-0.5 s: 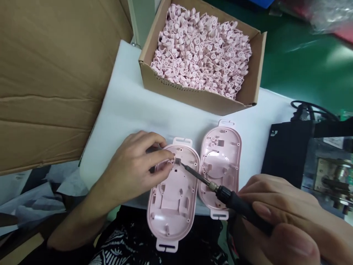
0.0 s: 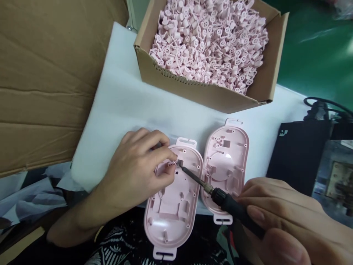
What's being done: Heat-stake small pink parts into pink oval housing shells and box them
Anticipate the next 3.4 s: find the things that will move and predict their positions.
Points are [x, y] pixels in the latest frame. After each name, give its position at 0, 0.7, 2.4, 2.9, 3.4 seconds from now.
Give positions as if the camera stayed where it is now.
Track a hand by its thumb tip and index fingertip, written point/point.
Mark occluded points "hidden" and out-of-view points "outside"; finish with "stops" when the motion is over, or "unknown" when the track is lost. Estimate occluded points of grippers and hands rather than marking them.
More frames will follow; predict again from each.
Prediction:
black soldering iron: [236, 210] [226, 205] hidden outside [347, 244]
pink oval housing shell: [172, 199] [173, 198] [173, 180] [188, 195] [188, 195]
pink oval housing shell: [226, 171] [226, 171] [226, 171] [221, 172] [218, 179]
left hand: [167, 159]/[172, 161] [166, 160]/[171, 161] [174, 142]/[183, 130] [226, 142]/[217, 140] [220, 147]/[215, 148]

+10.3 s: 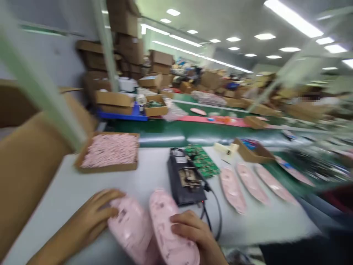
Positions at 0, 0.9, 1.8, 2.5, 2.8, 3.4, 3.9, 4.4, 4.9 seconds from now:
pink oval housing shell: [132, 228] [114, 234] [114, 234] [114, 234] [114, 234] [114, 234] [115, 231] [114, 236] [112, 233]
pink oval housing shell: [170, 232] [146, 222] [146, 222] [151, 218] [151, 218] [154, 216] [152, 217] [150, 220] [149, 221]
small pink plastic part: hidden hidden hidden [103, 193] [107, 199] [109, 201] [114, 205] [112, 204] [110, 203]
left hand: [118, 205]/[125, 206] [118, 156]/[118, 160] [109, 146]/[114, 146] [102, 191]/[109, 188] [106, 198]/[111, 199] [108, 200]/[114, 199] [115, 208]/[120, 204] [115, 210]/[121, 205] [112, 206]/[117, 199]
right hand: [172, 243]/[166, 233] [130, 166]/[132, 168] [132, 156]/[131, 159] [146, 193]/[143, 195] [146, 193]/[144, 191] [150, 192]/[148, 177] [151, 192]/[151, 179] [147, 193]/[148, 181] [147, 194]/[148, 183]

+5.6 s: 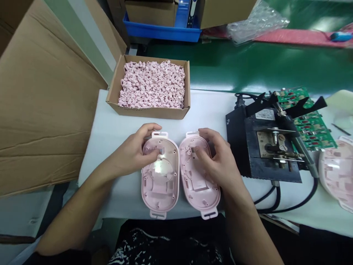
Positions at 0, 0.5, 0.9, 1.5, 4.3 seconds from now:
pink oval housing shell: [161, 174] [157, 173] [166, 139] [166, 139] hidden
pink oval housing shell: [199, 174] [196, 174] [185, 150] [206, 172] [195, 171]
right hand: [197, 148]/[198, 132] [192, 149]/[193, 132] [188, 143]/[189, 122] [189, 146]/[188, 128] [197, 142]/[194, 124]

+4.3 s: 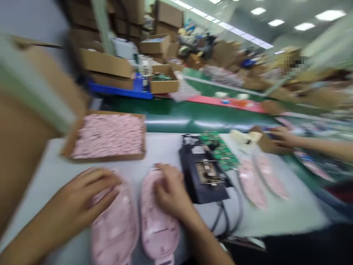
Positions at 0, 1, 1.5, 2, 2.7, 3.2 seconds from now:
black soldering iron: hidden hidden hidden [201, 213] [187, 231] [188, 238]
pink oval housing shell: hidden [110, 229] [107, 246] [110, 251] [114, 248] [118, 247]
pink oval housing shell: [159, 217] [155, 224] [150, 225] stops
right hand: [157, 184]/[153, 167] [169, 196]/[167, 184] unknown

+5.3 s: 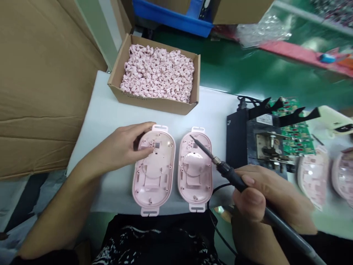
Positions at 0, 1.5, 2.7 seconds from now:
black soldering iron: [251, 195] [267, 178] [297, 183]
left hand: [152, 147]/[158, 128] [188, 149]/[190, 149] [189, 149]/[192, 149]
right hand: [245, 185]/[236, 185] [237, 161]/[241, 166] [277, 168]/[296, 159]

